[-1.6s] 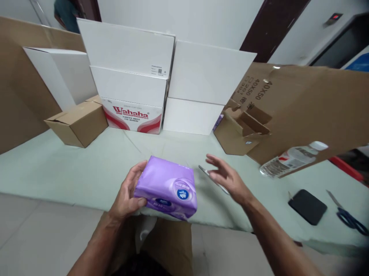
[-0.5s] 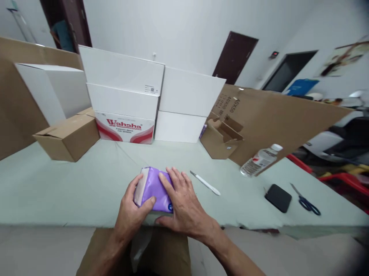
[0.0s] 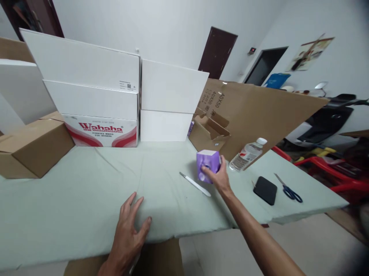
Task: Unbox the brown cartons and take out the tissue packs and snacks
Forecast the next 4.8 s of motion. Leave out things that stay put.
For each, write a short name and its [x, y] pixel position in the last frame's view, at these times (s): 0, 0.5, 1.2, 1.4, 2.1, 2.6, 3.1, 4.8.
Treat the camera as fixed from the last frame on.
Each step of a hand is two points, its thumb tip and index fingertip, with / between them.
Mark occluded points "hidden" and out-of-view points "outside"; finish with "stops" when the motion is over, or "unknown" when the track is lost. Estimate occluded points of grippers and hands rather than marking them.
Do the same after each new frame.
purple tissue pack: [208, 166] [211, 159] [214, 152] stops
small brown carton: [32, 150] [32, 150] [32, 150] [33, 144] [30, 185] [147, 180] [149, 180] [153, 186]
left hand: [146, 215]/[144, 199] [144, 217]/[147, 206] [94, 189]/[85, 177] [39, 158]/outside outside [109, 195]/[115, 162] [118, 181]/[121, 159] [117, 188]/[123, 169]

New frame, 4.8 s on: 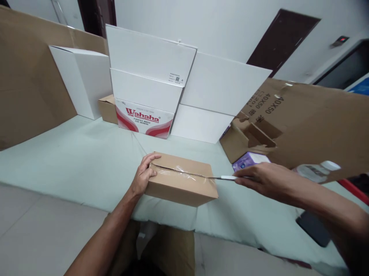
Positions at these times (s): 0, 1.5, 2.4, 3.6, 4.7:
left hand: [154, 172]/[160, 158] [144, 188]/[153, 181] [149, 185]/[163, 180] [148, 189]/[141, 161] [153, 188]/[143, 162]

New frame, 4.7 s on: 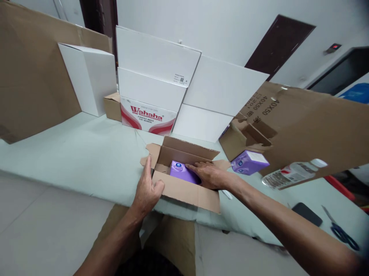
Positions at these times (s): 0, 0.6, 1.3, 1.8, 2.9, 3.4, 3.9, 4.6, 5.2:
purple tissue pack: [184, 172] [181, 171] [174, 166] [186, 156] [237, 180] [232, 178] [186, 186] [133, 162] [160, 172]
small brown carton: [184, 176] [183, 175] [186, 173] [186, 177] [199, 188] [199, 188] [199, 188] [185, 169] [288, 203]
right hand: [193, 181]/[184, 168] [192, 176]/[195, 175] [175, 168]/[187, 170] [198, 151]/[197, 153] [224, 195]/[238, 177] [226, 197]/[237, 181] unknown

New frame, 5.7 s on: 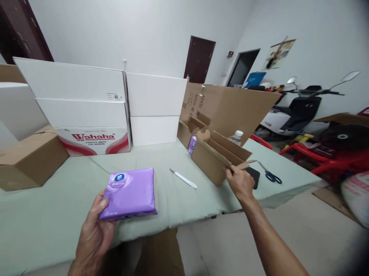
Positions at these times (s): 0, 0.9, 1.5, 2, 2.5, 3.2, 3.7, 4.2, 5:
purple tissue pack: [129, 194] [160, 183] [199, 153] [202, 149] [197, 144] [196, 143] [196, 142] [197, 143] [194, 142]
small brown carton: [219, 157] [191, 128] stops
small brown carton: [29, 161] [29, 161] [29, 161] [29, 161] [29, 161] [32, 156] [71, 180] [111, 204] [151, 182]
left hand: [109, 195]/[112, 188] [146, 186]/[142, 183] [153, 199]/[150, 192] [150, 209]/[152, 205] [149, 209]/[152, 206] [56, 170]/[11, 161] unknown
right hand: [226, 168]/[226, 171] [179, 154]/[180, 145] [202, 153]/[200, 146] [203, 157]/[208, 155] [192, 150]/[198, 152] unknown

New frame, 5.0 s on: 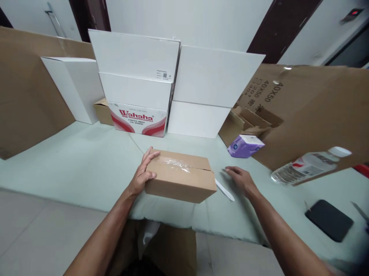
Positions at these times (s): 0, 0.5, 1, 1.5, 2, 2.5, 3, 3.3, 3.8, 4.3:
small brown carton: [180, 176] [179, 178] [175, 179] [175, 178] [177, 179] [180, 181] [175, 184] [174, 187] [178, 186] [181, 180]
white utility knife: [224, 189] [230, 166] [175, 163] [178, 165] [247, 182] [238, 187] [251, 200] stops
left hand: [154, 175]/[159, 154] [154, 171]/[160, 152] [154, 172]/[161, 156] [153, 171]/[160, 157] [152, 170]/[158, 157] [150, 167]/[148, 152] [153, 179]/[148, 180] [138, 183]/[143, 176] [157, 184]/[169, 183] [158, 187]/[171, 188]
right hand: [225, 170]/[223, 171] [231, 171]/[228, 175] [182, 165]/[185, 170] [188, 168]/[190, 175] [247, 183]/[248, 188] [236, 185]/[235, 180] [207, 210]/[201, 203] [203, 212]/[194, 206] [188, 192]/[188, 177] [188, 175]/[190, 167]

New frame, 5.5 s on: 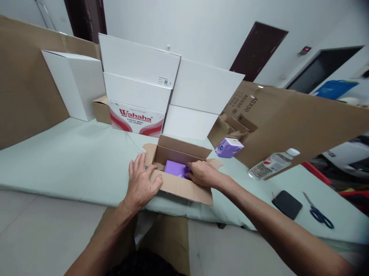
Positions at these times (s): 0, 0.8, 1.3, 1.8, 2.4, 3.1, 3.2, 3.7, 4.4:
purple tissue pack: [176, 169] [167, 165] [173, 160] [198, 158] [213, 172] [219, 182] [220, 185] [135, 170] [116, 167]
small brown carton: [180, 172] [176, 171] [179, 169] [185, 168] [185, 168] [185, 168] [185, 168] [185, 168] [184, 163]
left hand: [158, 176]/[159, 169] [160, 173]/[158, 168] [161, 171]/[160, 168] [172, 175]/[165, 151] [180, 183]/[173, 157] [188, 202]/[172, 166] [185, 209]/[166, 162] [120, 187]/[115, 151] [105, 174]/[101, 153]
right hand: [188, 173]/[188, 172] [171, 164]/[182, 165] [185, 153]/[188, 154] [216, 155]/[214, 155] [210, 188]/[213, 178] [213, 198]/[224, 179] [212, 203]/[227, 179] [219, 195]/[223, 182] [204, 176]/[200, 176]

